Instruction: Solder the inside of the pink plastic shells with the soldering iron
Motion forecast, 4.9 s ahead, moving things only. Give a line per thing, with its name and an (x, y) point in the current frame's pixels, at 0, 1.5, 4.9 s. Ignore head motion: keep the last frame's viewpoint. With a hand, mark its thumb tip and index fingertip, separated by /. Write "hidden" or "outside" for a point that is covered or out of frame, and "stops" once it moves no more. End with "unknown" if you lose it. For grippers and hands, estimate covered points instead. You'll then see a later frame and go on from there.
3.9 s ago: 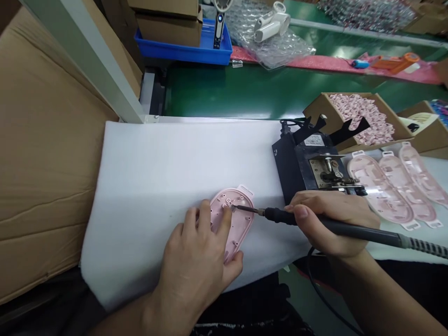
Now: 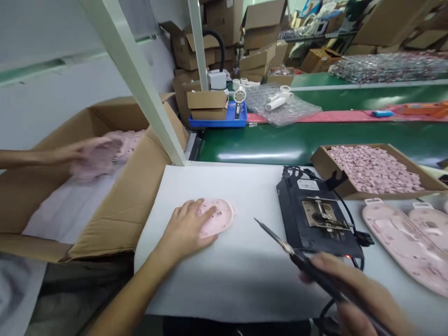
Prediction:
black soldering iron: hidden (275, 236) (340, 264)
pink oval plastic shell: (209, 219) (217, 238) hidden
left hand: (210, 231)/(213, 210) (225, 253)/(231, 229) (220, 236)/(220, 211)

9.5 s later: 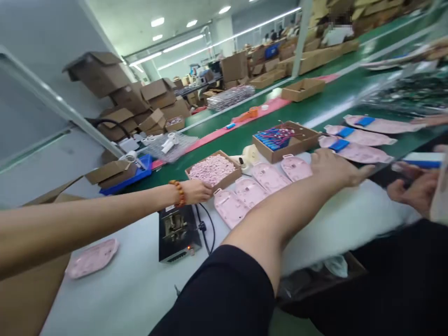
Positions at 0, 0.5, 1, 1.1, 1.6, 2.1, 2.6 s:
black soldering iron: hidden hidden outside outside (131, 299) (121, 294) (119, 294)
pink oval plastic shell: (361, 172) (274, 206) (80, 281) (80, 281) hidden hidden hidden
pink oval plastic shell: (92, 259) (92, 259) (106, 278) (109, 282) (125, 303) (125, 308) (126, 319)
left hand: (356, 150)/(324, 156) (100, 289)/(116, 281) (87, 307)/(89, 294) (88, 316)/(95, 300) (96, 329)/(107, 300) outside/(115, 302) (113, 333)/(120, 305)

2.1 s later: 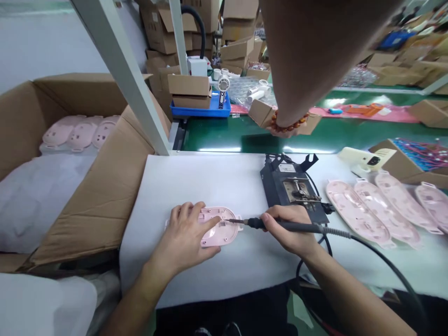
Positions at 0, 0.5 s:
pink oval plastic shell: (206, 227) (211, 237)

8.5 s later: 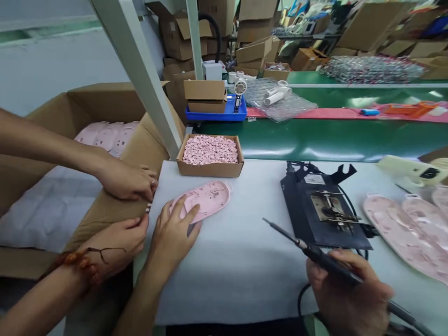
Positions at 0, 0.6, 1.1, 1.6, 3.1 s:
black soldering iron: (333, 265) (302, 253) (295, 239) hidden (305, 240)
pink oval plastic shell: (199, 203) (227, 239) (234, 240) stops
left hand: (195, 223)/(197, 208) (229, 256)/(233, 228) (233, 259)/(239, 230) (234, 262)/(240, 235) (233, 254)/(242, 230)
right hand: (389, 290)/(334, 255) (284, 239)/(282, 242) (285, 229)/(286, 237) unknown

